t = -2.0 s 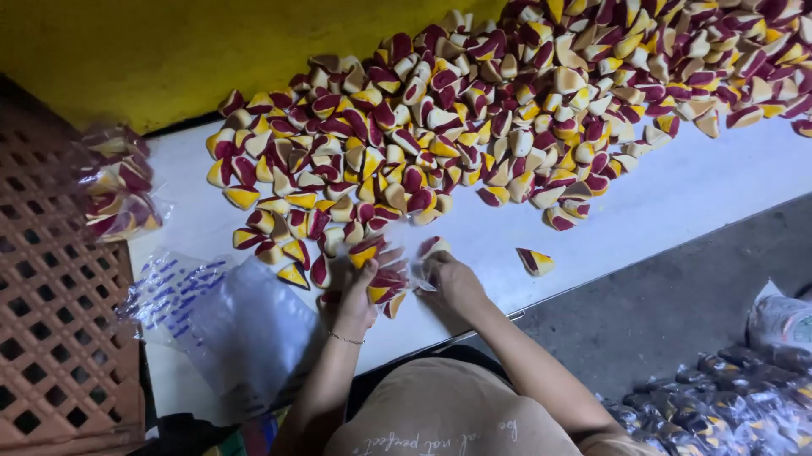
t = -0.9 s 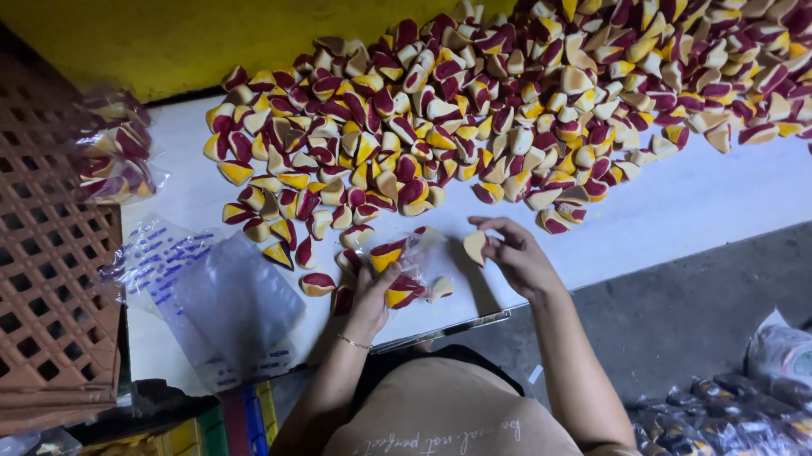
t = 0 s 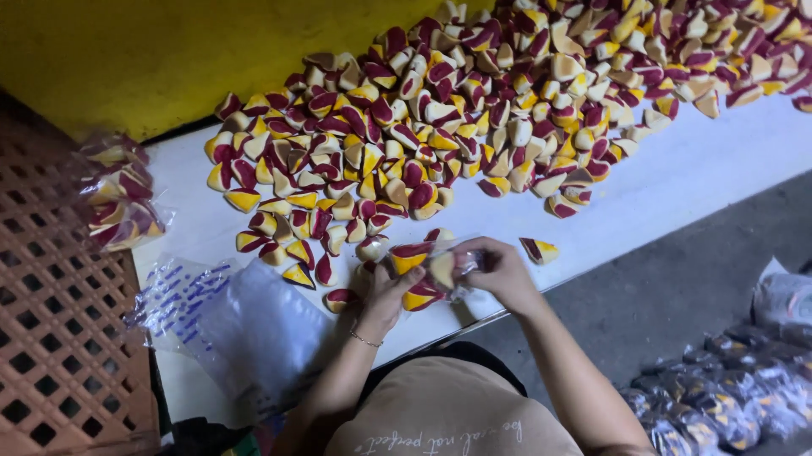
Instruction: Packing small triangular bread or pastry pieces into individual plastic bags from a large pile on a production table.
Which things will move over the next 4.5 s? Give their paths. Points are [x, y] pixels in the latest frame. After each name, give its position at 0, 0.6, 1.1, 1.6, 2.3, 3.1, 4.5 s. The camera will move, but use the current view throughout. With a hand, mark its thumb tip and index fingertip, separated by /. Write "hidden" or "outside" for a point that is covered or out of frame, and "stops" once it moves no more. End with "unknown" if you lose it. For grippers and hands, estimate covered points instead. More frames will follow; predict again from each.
clear plastic pastry bag: [421, 274] [398, 265] [443, 264] [422, 246] [272, 240] [142, 248] [142, 248]
clear plastic pastry bag: hidden hidden hidden hidden hidden [238, 311] [406, 326]
maroon and yellow triangular pastry piece: hidden hidden hidden hidden [406, 240] [406, 240] [454, 246]
left hand: [435, 257]/[415, 244] [404, 243]/[392, 239] [444, 254]/[434, 249] [429, 240]/[433, 221] [277, 267]/[265, 264] [236, 320]/[237, 307] [370, 315]/[386, 306]
right hand: [465, 278]/[457, 249] [468, 273]/[471, 261] [460, 263]/[461, 234] [432, 273]/[434, 226] [267, 212]/[268, 217] [224, 318]/[226, 303] [452, 255]/[455, 237]

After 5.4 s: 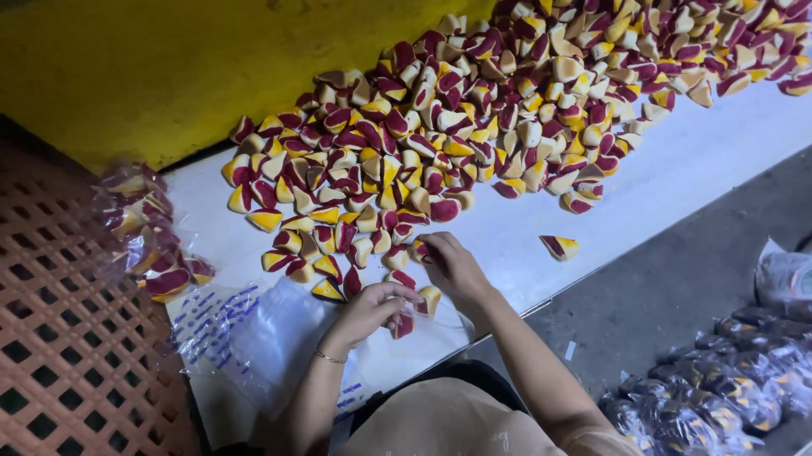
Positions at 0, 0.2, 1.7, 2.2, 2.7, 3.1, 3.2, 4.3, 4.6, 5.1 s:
clear plastic pastry bag: [425, 317] [423, 312] [367, 323] [359, 305] [381, 298] [408, 293] [410, 291] [436, 296] [427, 308] [358, 312]
maroon and yellow triangular pastry piece: [422, 251] [414, 258] [363, 337] [358, 319] [380, 309] [406, 309] [408, 308] [444, 316] [429, 327] [356, 330]
maroon and yellow triangular pastry piece: hidden hidden hidden [433, 205] [466, 251] [500, 236] [487, 237] [439, 275] [427, 289] [340, 299]
left hand: [405, 301]/[420, 295] [401, 299]/[415, 292] [355, 310]/[356, 304] [357, 288]/[359, 283] [377, 276]/[380, 267] [394, 279]/[398, 274] [395, 281]/[400, 276] [473, 282]/[442, 257] [464, 307]/[445, 282] [356, 298]/[347, 282]
right hand: [424, 259]/[418, 234] [421, 267]/[415, 247] [432, 240]/[439, 232] [442, 210]/[439, 194] [475, 257]/[476, 241] [495, 246]/[499, 223] [486, 248]/[487, 230] [449, 285]/[444, 266] [434, 304]/[439, 290] [417, 235]/[407, 226]

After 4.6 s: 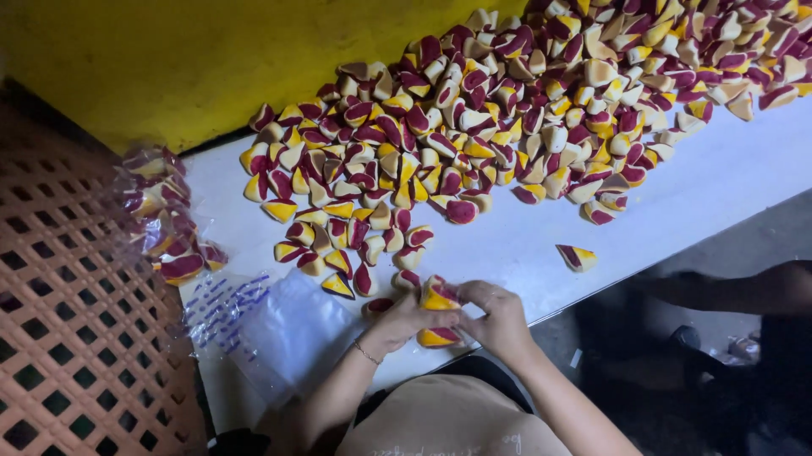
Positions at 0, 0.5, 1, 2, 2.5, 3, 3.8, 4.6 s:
clear plastic pastry bag: [438, 314] [367, 311] [402, 317] [446, 286] [406, 284] [307, 265] [193, 143] [203, 157]
maroon and yellow triangular pastry piece: [439, 336] [365, 330] [403, 337] [456, 307] [426, 309] hidden hidden hidden
maroon and yellow triangular pastry piece: [439, 295] [350, 298] [385, 306] [437, 278] [400, 269] hidden hidden hidden
maroon and yellow triangular pastry piece: [529, 194] [529, 194] [525, 195] [479, 279] hidden hidden hidden hidden
left hand: [476, 317]/[457, 288] [366, 298]/[358, 280] [395, 311]/[389, 291] [463, 284]/[424, 258] [425, 269]/[400, 255] [300, 288]/[306, 255] unknown
right hand: [444, 310]/[451, 297] [431, 237]/[422, 227] [505, 202]/[520, 198] [488, 273]/[472, 264] [426, 277]/[418, 259] [323, 273]/[357, 232] [197, 102]/[205, 85] [376, 234]/[375, 219]

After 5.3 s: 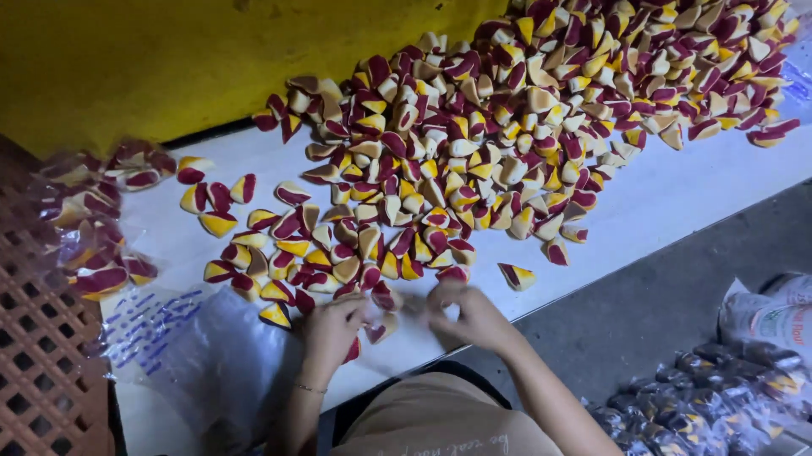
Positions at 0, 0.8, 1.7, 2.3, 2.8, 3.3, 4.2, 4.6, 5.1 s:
clear plastic pastry bag: [387, 314] [339, 357] [365, 323] [386, 334] [344, 348] [314, 326] [303, 320] [313, 320] [319, 336]
maroon and yellow triangular pastry piece: hidden [462, 253] [420, 309] [387, 354] [339, 370] [304, 344] [291, 339] [305, 347] [314, 361]
maroon and yellow triangular pastry piece: hidden hidden hidden hidden hidden hidden hidden [365, 195] [362, 235]
left hand: [368, 312]/[371, 308] [290, 349]/[312, 347] [420, 340]/[425, 339] [397, 317]/[391, 312] [333, 342]/[325, 330] [293, 308]/[293, 311] [281, 303]/[282, 297] [293, 317]/[290, 308] [301, 328]/[297, 320]
right hand: [424, 313]/[441, 311] [444, 254]/[453, 239] [378, 317]/[377, 308] [415, 352]/[407, 345] [435, 291]/[435, 274] [365, 212]/[368, 190] [361, 221]/[357, 192] [363, 209]/[367, 187] [362, 251]/[369, 229]

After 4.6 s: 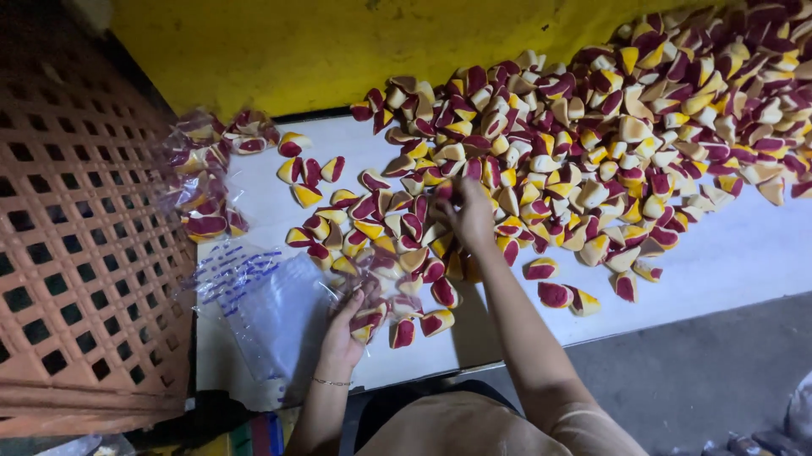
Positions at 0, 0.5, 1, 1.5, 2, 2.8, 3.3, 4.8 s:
clear plastic pastry bag: [377, 299] [378, 315] [363, 304] [391, 330] [346, 306] [374, 323] [352, 304] [286, 251]
maroon and yellow triangular pastry piece: [365, 323] [371, 338] [348, 322] [393, 348] [336, 328] [375, 351] [344, 326] hidden
maroon and yellow triangular pastry piece: [444, 193] [435, 229] [419, 222] [379, 307] [317, 293] [350, 321] [324, 295] hidden
left hand: [360, 292]/[358, 284] [366, 304]/[362, 296] [344, 292]/[341, 285] [408, 318]/[398, 299] [335, 296]/[335, 290] [365, 327]/[375, 314] [334, 296]/[349, 288] [284, 245]/[268, 225]
right hand: [440, 206]/[448, 185] [433, 244]/[443, 225] [412, 234]/[425, 207] [387, 309]/[383, 300] [447, 245]/[453, 234] [426, 220]/[445, 210] [411, 235]/[423, 212] [279, 206]/[274, 210]

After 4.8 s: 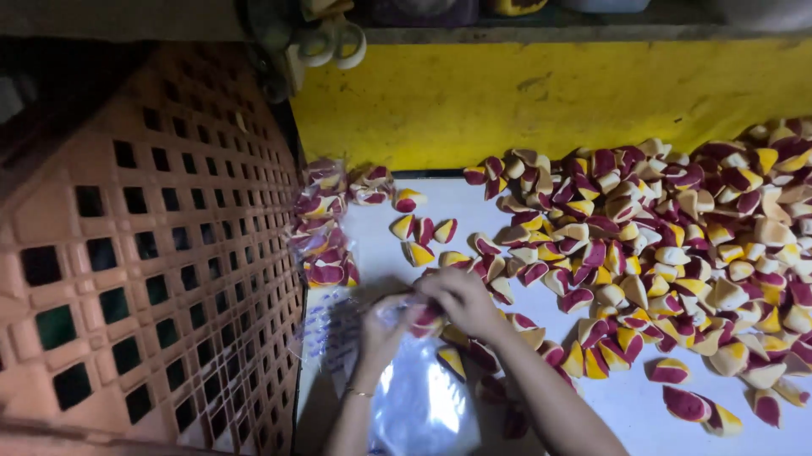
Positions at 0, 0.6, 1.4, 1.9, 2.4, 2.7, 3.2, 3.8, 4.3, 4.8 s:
clear plastic pastry bag: [370, 185] [370, 185] [378, 170] [385, 178] stops
clear plastic pastry bag: [409, 315] [401, 258] [383, 202] [381, 211] stops
clear plastic pastry bag: hidden hidden hidden hidden [428, 423] [487, 357] [633, 441] outside [563, 433] [534, 424]
left hand: [418, 312]/[399, 287] [391, 252]/[401, 248] [374, 187]/[378, 183] [366, 176]/[364, 152] [415, 421]/[421, 417] [441, 376]/[437, 374] [620, 431]/[625, 422] [608, 438]/[609, 434] [533, 429]/[551, 419] [496, 405]/[517, 398]
right hand: [433, 276]/[426, 279] [400, 211]/[426, 156] [383, 167]/[381, 149] [439, 326]/[430, 299] [438, 432]/[421, 400] [522, 339]/[514, 348] [648, 447]/[648, 423] [646, 454]/[641, 448] [629, 321]/[630, 312] [555, 260]/[568, 251]

